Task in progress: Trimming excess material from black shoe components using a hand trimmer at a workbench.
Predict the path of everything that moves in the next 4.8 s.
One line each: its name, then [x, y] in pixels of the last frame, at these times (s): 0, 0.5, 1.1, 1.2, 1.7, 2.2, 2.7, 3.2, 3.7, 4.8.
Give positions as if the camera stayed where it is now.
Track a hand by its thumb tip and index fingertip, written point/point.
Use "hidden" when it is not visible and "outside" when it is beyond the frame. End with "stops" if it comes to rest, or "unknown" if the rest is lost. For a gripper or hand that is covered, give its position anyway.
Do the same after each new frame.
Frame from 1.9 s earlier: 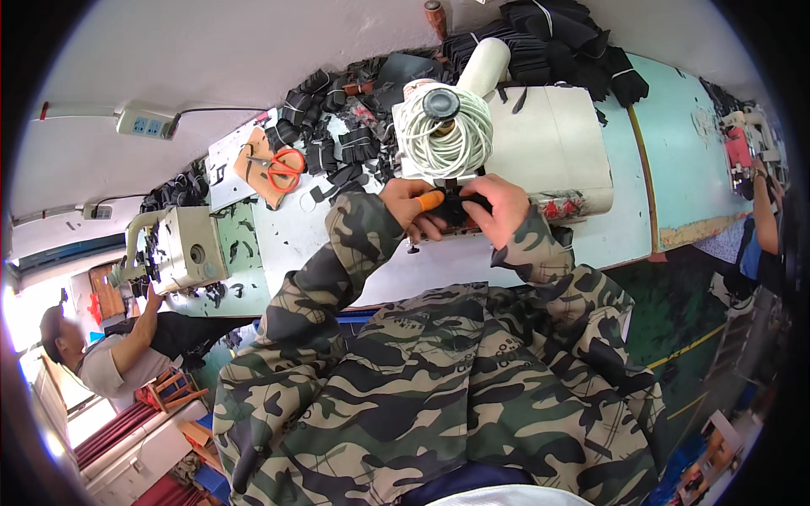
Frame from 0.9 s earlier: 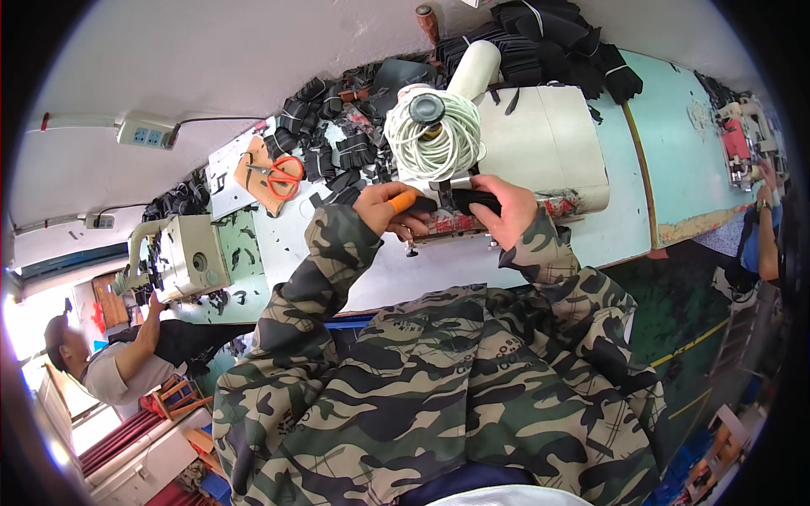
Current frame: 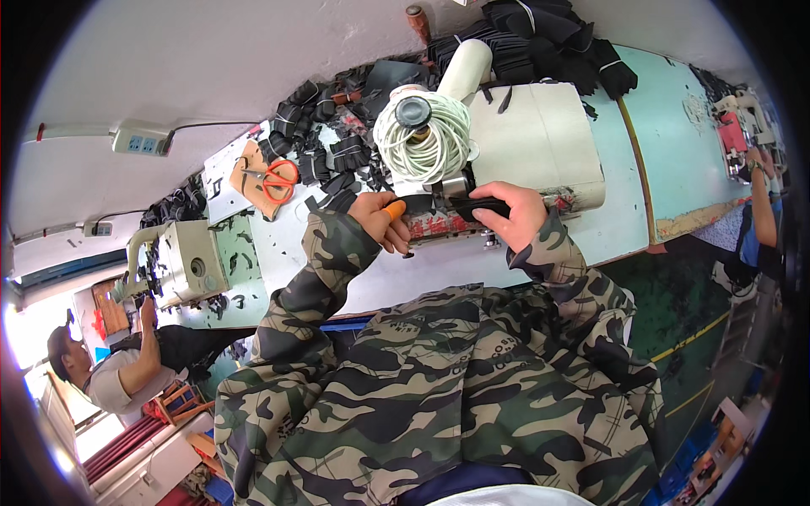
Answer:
stack of black shoe pieces: [483, 207] [504, 170] [516, 157] [527, 143] [537, 152] stops
bunch of black shoe pieces: hidden [354, 225] [354, 225] [354, 225] [354, 225] [362, 238] [341, 239] [330, 231] [323, 241] [320, 220]
small pile of black shoe pieces: [339, 201] [339, 201] [339, 201] [339, 201] [339, 201] [339, 201] [346, 209] [339, 219] hidden hidden
few flat black shoe pieces: [338, 183] [338, 183] [338, 183] [338, 183] [338, 183] [338, 183] [338, 183] [338, 183] [338, 183] [349, 203]
left hand: [399, 205]/[406, 212] [430, 211]/[429, 224] [482, 246]/[483, 220] [470, 250]/[470, 223] [350, 240]/[345, 229] [359, 244]/[354, 225] [357, 238]/[359, 247] [342, 224]/[347, 228] [339, 227]/[348, 232] [336, 224]/[332, 214]
right hand: [479, 215]/[477, 197] [499, 184]/[504, 163] [515, 182]/[518, 178] [525, 169]/[527, 164] [378, 269]/[379, 243] [372, 243]/[378, 233] [371, 208]/[365, 193] [358, 225]/[360, 216] [352, 227]/[345, 221] [369, 209]/[375, 200]

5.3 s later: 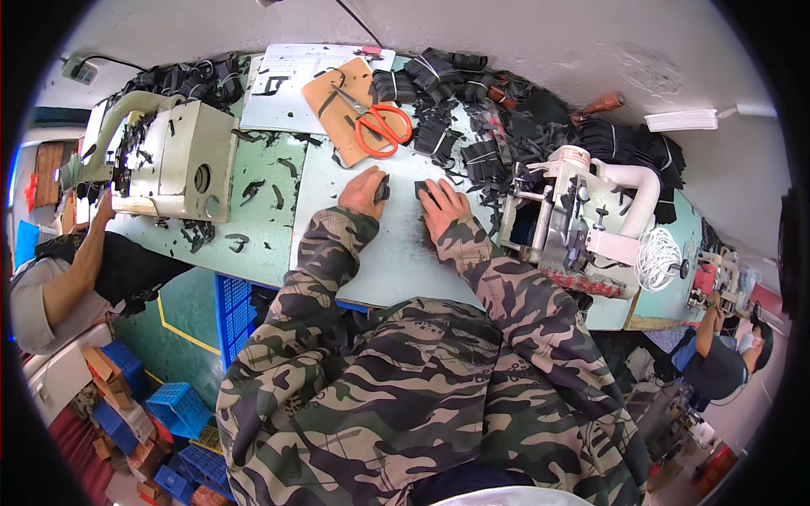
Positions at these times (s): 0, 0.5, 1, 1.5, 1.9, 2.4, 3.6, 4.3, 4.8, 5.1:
bunch of black shoe pieces: [381, 190] [436, 194] [439, 226] [487, 340] [525, 328] [513, 314] [468, 262] [465, 269] [431, 254] [423, 229]
few flat black shoe pieces: [423, 190] [453, 200] hidden hidden hidden hidden hidden hidden hidden hidden
left hand: [382, 200]/[386, 174] [432, 206]/[437, 183] [434, 234]/[443, 215] [486, 343]/[490, 335] [525, 322]/[519, 324] [512, 323]/[517, 313] [476, 266]/[478, 266] [466, 284]/[465, 266] [433, 255]/[438, 240] [419, 237]/[427, 217]
right hand: [427, 212]/[421, 189] [455, 209]/[464, 203] [457, 252]/[461, 245] [501, 347]/[502, 348] [534, 347]/[538, 344] [511, 336]/[510, 315] [485, 297]/[495, 276] [520, 294]/[524, 270] [434, 260]/[443, 245] [423, 235]/[435, 225]

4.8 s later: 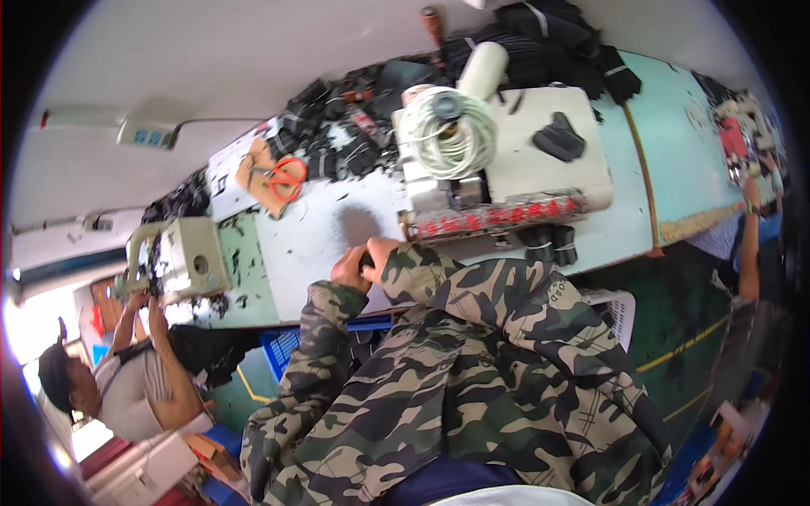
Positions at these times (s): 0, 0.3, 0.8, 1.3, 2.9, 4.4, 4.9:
bunch of black shoe pieces: [367, 262] [364, 243] [378, 257] [418, 245] [432, 214] [422, 213] [419, 206]
left hand: [372, 263]/[369, 247] [364, 251]/[362, 231] [375, 264]/[371, 248] [420, 257]/[420, 239] [420, 193]/[431, 205] [420, 195]/[428, 197] [412, 195]/[420, 196]
right hand: [365, 267]/[375, 250] [362, 248]/[375, 235] [375, 266]/[378, 245] [471, 208]/[478, 182] [473, 199]/[476, 188] [479, 203]/[476, 190] [487, 206]/[483, 194]

